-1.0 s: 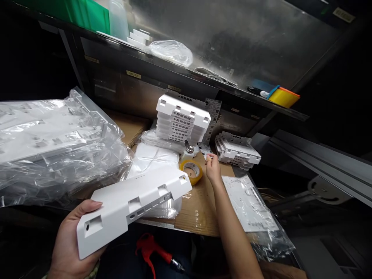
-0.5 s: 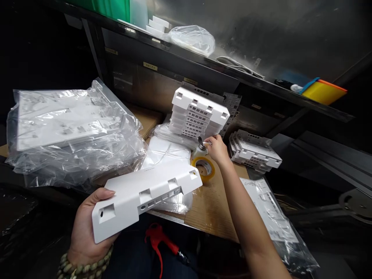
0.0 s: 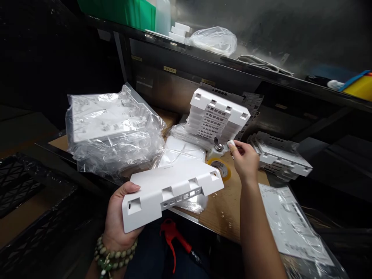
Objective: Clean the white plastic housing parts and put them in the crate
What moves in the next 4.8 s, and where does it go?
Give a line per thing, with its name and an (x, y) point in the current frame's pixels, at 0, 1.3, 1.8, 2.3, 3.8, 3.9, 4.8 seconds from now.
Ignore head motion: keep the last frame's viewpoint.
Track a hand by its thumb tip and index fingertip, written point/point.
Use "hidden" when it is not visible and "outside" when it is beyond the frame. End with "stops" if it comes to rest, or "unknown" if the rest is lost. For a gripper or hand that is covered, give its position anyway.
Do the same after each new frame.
white plastic router housing: (172, 191) (177, 190) (174, 193) (179, 191) (195, 209) (193, 207) (178, 182)
small white cleaning sponge: (231, 144) (160, 224) (254, 211) (269, 215) (266, 223) (264, 225) (234, 158)
left hand: (143, 189)/(150, 171) (162, 196)/(171, 175) (147, 183)/(156, 182) (134, 176)/(156, 170) unknown
right hand: (230, 146)/(230, 143) (161, 230)/(157, 226) (251, 212)/(255, 212) (269, 212)/(260, 208) (266, 226)/(259, 219) (265, 227)/(263, 221) (234, 158)/(232, 157)

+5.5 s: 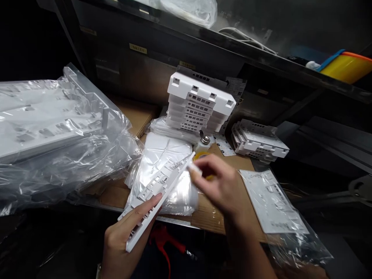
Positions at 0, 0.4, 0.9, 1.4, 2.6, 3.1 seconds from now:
white plastic router housing: (158, 195) (158, 196) (159, 197) (158, 196) (159, 189) (176, 190)
small white cleaning sponge: (194, 168) (165, 197) (176, 182) (189, 165) (185, 167) (212, 204)
left hand: (154, 216)/(159, 201) (153, 217)/(159, 202) (154, 216)/(160, 200) (157, 213)/(159, 199) (152, 213)/(156, 198) (109, 196)/(124, 170)
right hand: (193, 166)/(193, 165) (171, 197)/(167, 196) (177, 190)/(171, 189) (192, 165)/(187, 167) (184, 173)/(182, 174) (210, 208)/(207, 201)

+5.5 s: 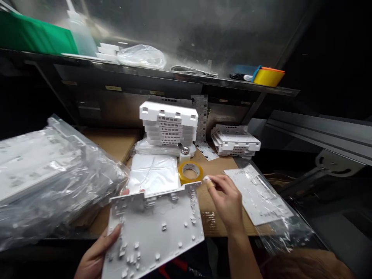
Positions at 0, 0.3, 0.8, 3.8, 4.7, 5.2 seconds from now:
white plastic router housing: (156, 230) (160, 229) (160, 231) outside (232, 237) (218, 241)
small white cleaning sponge: (206, 179) (166, 189) (163, 187) (191, 172) stops
left hand: (127, 227)/(124, 205) (153, 216)/(138, 191) (155, 217)/(143, 192) (110, 270)/(117, 258) (151, 192)/(145, 195) (154, 195)/(149, 189)
right hand: (210, 184)/(207, 179) (172, 196)/(166, 188) (168, 194)/(161, 187) (202, 273)/(179, 264) (273, 249)/(254, 234) (258, 249)/(240, 235)

